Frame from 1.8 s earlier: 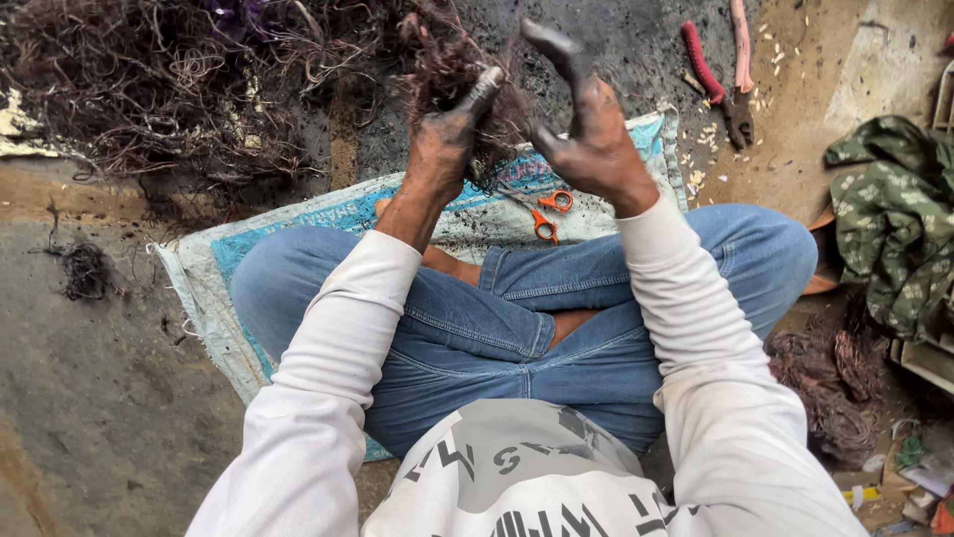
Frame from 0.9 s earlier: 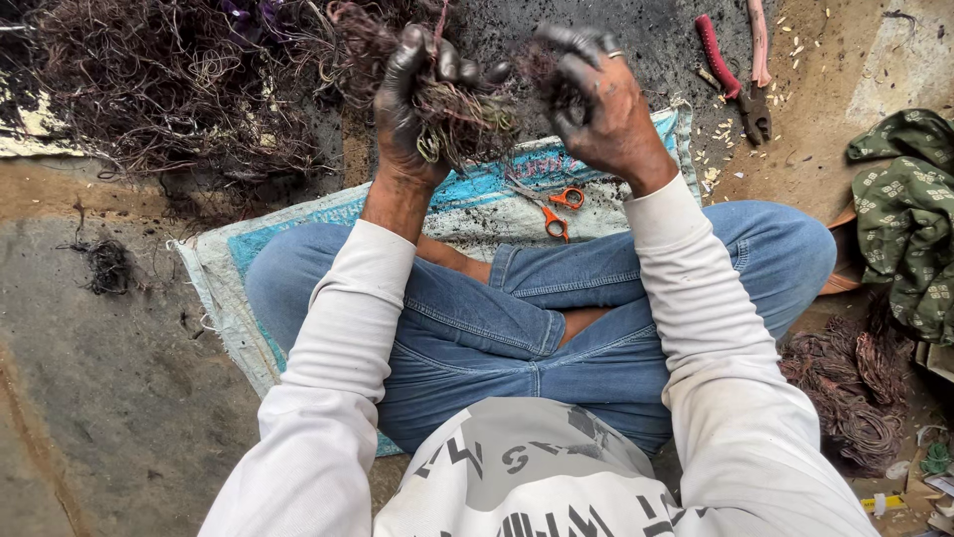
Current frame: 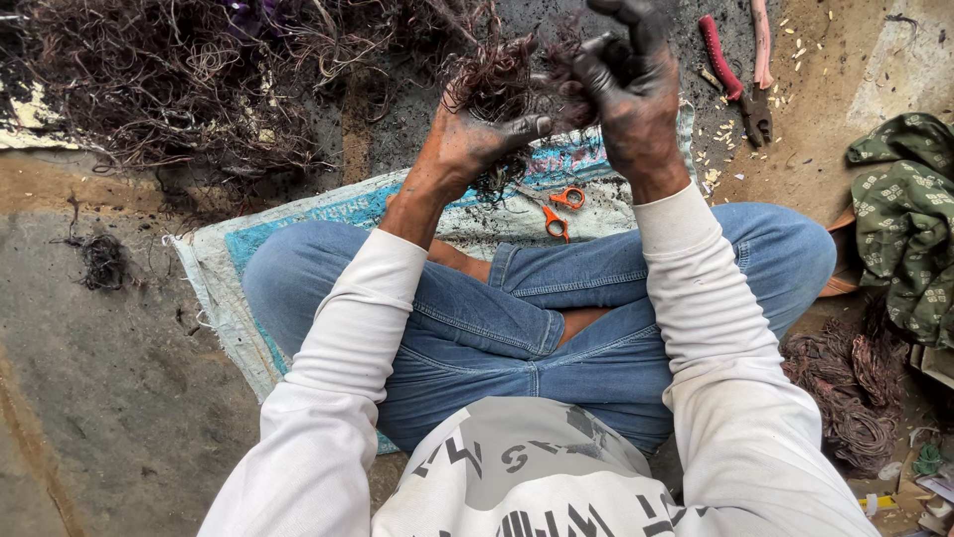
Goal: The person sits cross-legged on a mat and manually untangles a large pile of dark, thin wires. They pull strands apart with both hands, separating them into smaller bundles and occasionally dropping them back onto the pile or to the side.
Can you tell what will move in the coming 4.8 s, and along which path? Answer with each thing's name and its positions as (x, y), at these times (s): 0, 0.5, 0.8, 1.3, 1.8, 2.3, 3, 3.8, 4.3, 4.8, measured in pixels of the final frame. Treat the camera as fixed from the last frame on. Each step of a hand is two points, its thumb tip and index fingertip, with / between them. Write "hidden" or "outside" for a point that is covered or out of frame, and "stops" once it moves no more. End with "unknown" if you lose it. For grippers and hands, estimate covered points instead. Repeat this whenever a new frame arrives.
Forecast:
tangled bundle of dark copper wires: (499, 92) (486, 89) (488, 90) (487, 94) stops
left hand: (541, 126)/(524, 74) (490, 120)/(523, 94) (497, 119)/(530, 93) (487, 127)/(520, 104) (530, 122)/(519, 100) (521, 115)/(514, 104) (519, 111)/(502, 73) (508, 118)/(506, 105) (527, 121)/(515, 110) (517, 117)/(515, 112)
right hand: (577, 59)/(594, 12) (571, 98)/(610, 6) (571, 83)/outside (554, 103)/outside (544, 94)/(563, 60) (578, 74)/(625, 1) (578, 79)/outside (567, 77)/(556, 70) (545, 93)/(556, 76) (580, 70)/(567, 62)

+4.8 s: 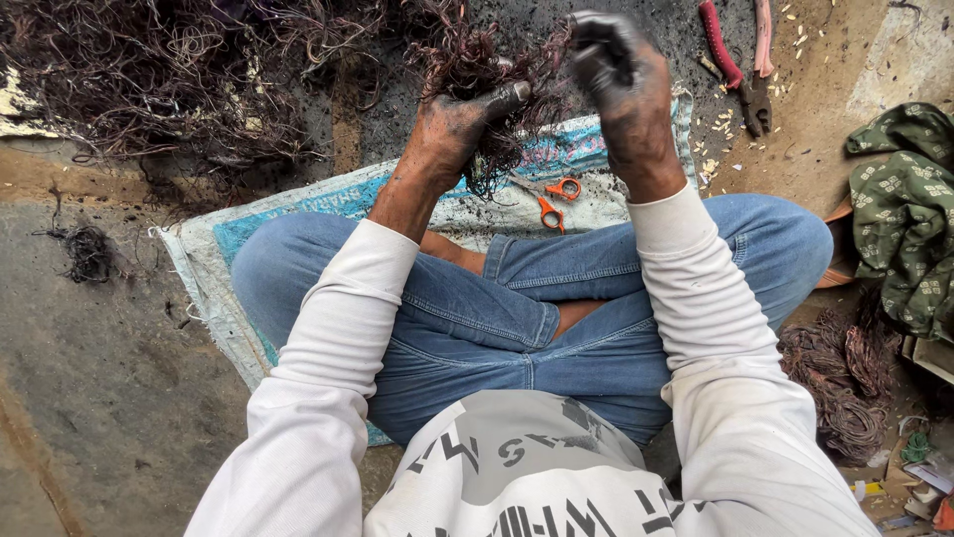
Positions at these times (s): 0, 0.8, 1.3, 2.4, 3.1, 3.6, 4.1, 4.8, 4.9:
left hand: (516, 101)/(514, 95) (511, 98)/(508, 93) (510, 114)/(518, 99) (525, 103)/(510, 61) (516, 84)/(519, 76) (504, 83)/(513, 80) (490, 69)/(501, 70) (488, 64)/(505, 69) (490, 69)/(507, 85)
right hand: (583, 52)/(569, 43) (591, 32)/(593, 19) (572, 54)/(584, 15) (542, 65)/(550, 59) (552, 55)/(558, 41) (558, 102)/outside (562, 77)/(577, 12) (592, 42)/(582, 21) (567, 61)/(553, 39)

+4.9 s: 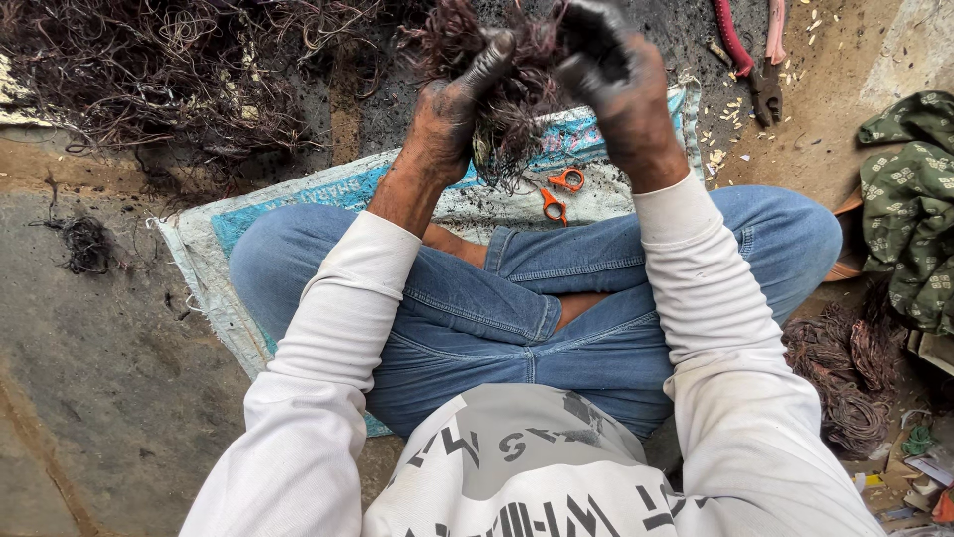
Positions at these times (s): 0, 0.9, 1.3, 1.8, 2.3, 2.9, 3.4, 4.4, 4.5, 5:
left hand: (496, 60)/(512, 76) (525, 90)/(522, 57) (485, 73)/(497, 61) (493, 64)/(507, 60) (532, 100)/(528, 78) (506, 97)/(537, 63) (499, 98)/(539, 65) (502, 100)/(533, 68) (502, 97)/(538, 67) (548, 107)/(545, 73)
right hand: (576, 52)/(562, 30) (525, 80)/(558, 15) (559, 74)/(563, 34) (569, 70)/(586, 21) (593, 46)/(581, 73) (582, 74)/outside (590, 59)/outside (577, 49)/(589, 38) (591, 37)/(602, 30) (615, 22)/(622, 5)

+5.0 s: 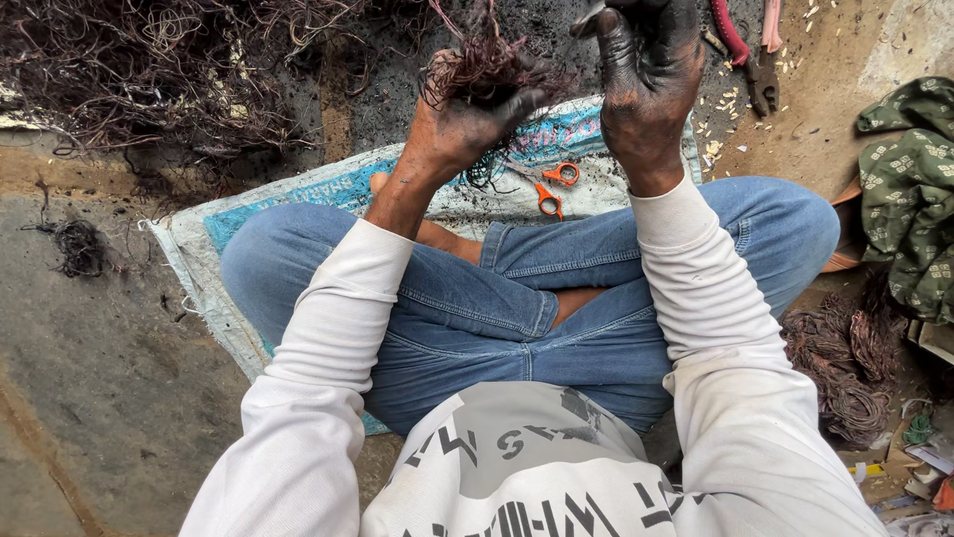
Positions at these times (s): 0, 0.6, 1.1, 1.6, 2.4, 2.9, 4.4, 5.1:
tangled bundle of dark copper wires: (486, 82) (472, 75) (489, 87) (475, 80) (474, 79) (468, 78) (451, 90) (464, 96)
left hand: (539, 102)/(535, 67) (537, 89)/(525, 54) (552, 104)/(547, 78) (526, 86)/(526, 68) (524, 86)/(529, 59) (515, 95)/(520, 77) (479, 76)/(501, 58) (496, 72)/(506, 62)
right hand: (605, 14)/outside (578, 31)/(580, 16) (556, 44)/(571, 37) (589, 35)/outside (568, 58)/outside (540, 77)/(546, 63) (532, 66)/(529, 47) (548, 39)/(551, 25)

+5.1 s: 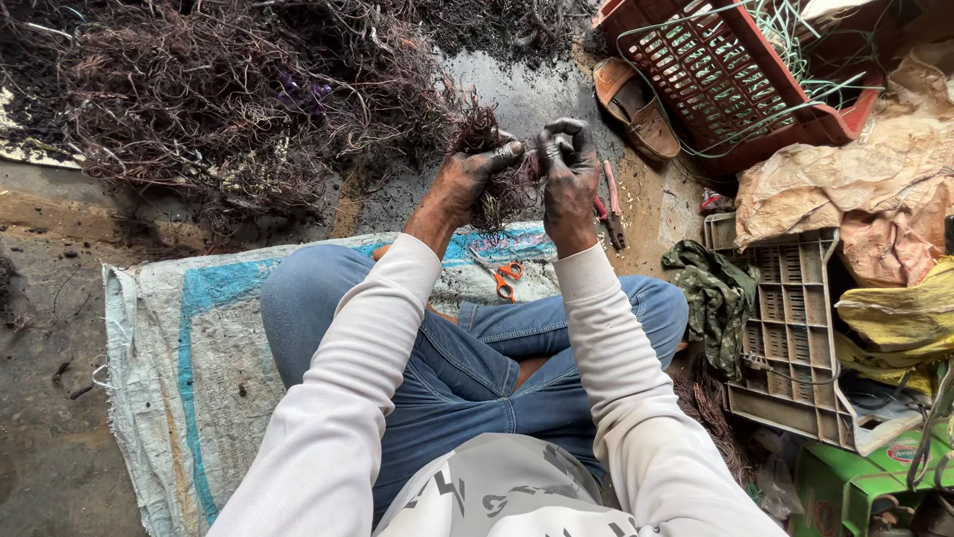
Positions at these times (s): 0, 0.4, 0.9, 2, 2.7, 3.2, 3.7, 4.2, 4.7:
tangled bundle of dark copper wires: (490, 161) (488, 154) (491, 156) (480, 154) stops
left hand: (515, 149)/(517, 149) (512, 142)/(512, 140) (511, 148)/(514, 137) (511, 143)/(506, 138) (509, 147)/(502, 136) (506, 142)/(508, 144) (509, 146)/(509, 145) (509, 149)/(505, 141) (503, 148)/(497, 143)
right hand: (547, 138)/(550, 131) (594, 138)/(565, 133) (546, 154)/(551, 148) (539, 145)/(553, 123) (545, 139)/(558, 135) (538, 145)/(537, 127) (531, 147)/(540, 132) (540, 143)/(554, 122) (526, 174)/(567, 121)

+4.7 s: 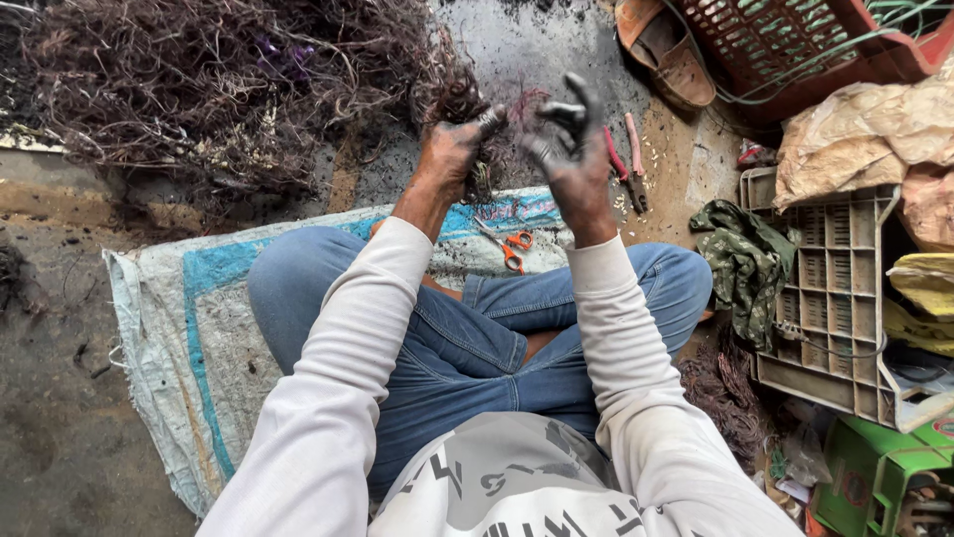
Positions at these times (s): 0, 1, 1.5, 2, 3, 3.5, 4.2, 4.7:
tangled bundle of dark copper wires: (465, 122) (485, 133) (482, 133) (484, 134) (472, 136) (482, 137) (475, 135) (487, 139)
left hand: (497, 117)/(492, 111) (524, 137)/(511, 127) (512, 130)/(500, 146) (501, 141)/(497, 132) (499, 123)/(506, 132) (499, 139)/(503, 144) (503, 138)/(510, 142) (476, 114)/(494, 121)
right hand: (521, 147)/(566, 83) (547, 119)/(546, 118) (551, 119)/(562, 102) (563, 111)/(564, 107) (573, 108)/(568, 104) (537, 133)/(545, 118) (543, 149)/(561, 115) (521, 153)/(526, 126)

